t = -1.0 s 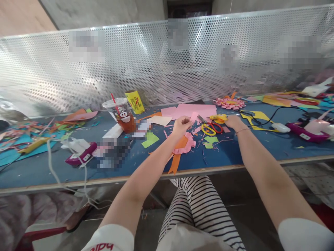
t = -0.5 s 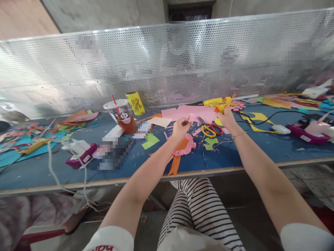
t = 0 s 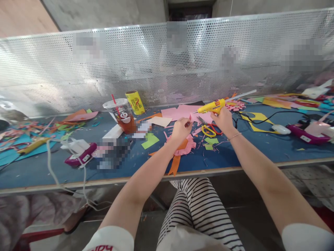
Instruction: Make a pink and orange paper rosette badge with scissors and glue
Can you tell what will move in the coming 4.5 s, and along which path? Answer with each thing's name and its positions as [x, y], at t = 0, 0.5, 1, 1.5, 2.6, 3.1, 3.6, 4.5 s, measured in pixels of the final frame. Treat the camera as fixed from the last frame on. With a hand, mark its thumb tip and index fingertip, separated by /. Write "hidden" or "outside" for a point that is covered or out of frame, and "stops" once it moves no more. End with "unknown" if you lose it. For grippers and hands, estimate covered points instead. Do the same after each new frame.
yellow hot glue gun: [213, 107] [211, 107] [210, 109] [224, 118] [225, 121] stops
pink and orange paper rosette: [183, 144] [183, 144] [183, 144] [183, 144] [180, 144] [182, 146] [183, 138] [181, 118]
small folded pink paper strip: [190, 119] [191, 118] [191, 118] [188, 111] [196, 111] stops
left hand: [192, 123]/[191, 126] [192, 124]/[192, 127] [191, 123]/[191, 125] [190, 118]/[188, 120] [178, 141]/[178, 133] [181, 140]/[182, 134] [182, 131]/[181, 121] [175, 116]/[172, 106]
right hand: [212, 113]/[215, 109] [211, 114]/[214, 109] [211, 115]/[214, 112] [219, 117]/[224, 115] [198, 114]/[200, 115] [197, 115]/[199, 115] [200, 114]/[202, 113] [198, 115]/[200, 114]

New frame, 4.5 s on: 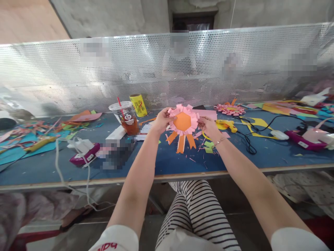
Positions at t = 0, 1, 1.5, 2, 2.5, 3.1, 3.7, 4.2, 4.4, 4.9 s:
left hand: [177, 119]/[174, 110] [175, 118]/[172, 112] [175, 118]/[171, 112] [175, 117]/[171, 111] [176, 116]/[171, 111] [176, 116]/[171, 111] [175, 115]/[169, 111] [175, 118]/[168, 116] [172, 115]/[168, 116] [172, 114]/[168, 116]
right hand: [199, 119]/[201, 118] [193, 123]/[193, 120] [194, 121]/[194, 120] [196, 119]/[195, 117] [197, 119]/[196, 117] [198, 120]/[198, 117] [192, 122]/[196, 116] [194, 127]/[191, 125] [193, 129]/[189, 128] [191, 130]/[185, 127]

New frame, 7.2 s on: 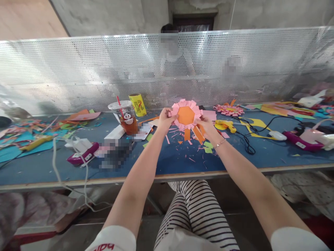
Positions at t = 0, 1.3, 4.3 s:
pink and orange paper rosette: [186, 116] [187, 118] [188, 132]
left hand: [179, 116]/[172, 112] [175, 123]/[180, 119] [188, 135]/[188, 134]
right hand: [195, 121]/[199, 119] [201, 116]/[202, 115] [202, 125]/[203, 125]

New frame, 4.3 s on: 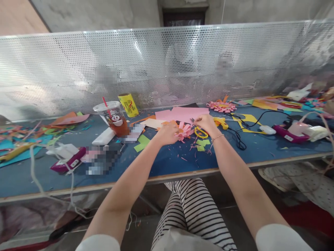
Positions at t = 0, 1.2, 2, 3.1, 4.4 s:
left hand: [180, 133]/[179, 132] [179, 136]/[183, 136] [180, 137]/[182, 139] [182, 129]/[182, 127] [170, 126]/[169, 130]
right hand: [194, 123]/[195, 122] [195, 121]/[194, 121] [196, 121]/[195, 120] [186, 126]/[184, 122] [219, 117]/[220, 114]

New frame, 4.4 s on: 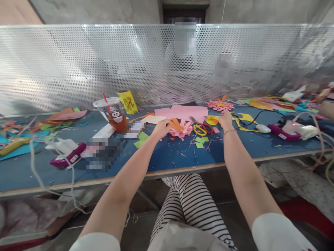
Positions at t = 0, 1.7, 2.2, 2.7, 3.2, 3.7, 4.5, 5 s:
yellow hot glue gun: [214, 120] [212, 117] [195, 115] [188, 121] [188, 121] [188, 121] [196, 116] [202, 112]
left hand: [170, 124]/[169, 128] [178, 131]/[178, 132] [178, 130]/[178, 132] [177, 130]/[179, 131] [177, 131]/[179, 131] [177, 130]/[178, 132] [179, 133]/[181, 134] [182, 136]/[183, 140]
right hand: [218, 117]/[219, 113] [216, 122]/[215, 124] [196, 121]/[199, 115] [194, 124]/[193, 119] [195, 123]/[193, 119] [196, 123]/[194, 119] [200, 120]/[200, 115] [203, 117]/[207, 111]

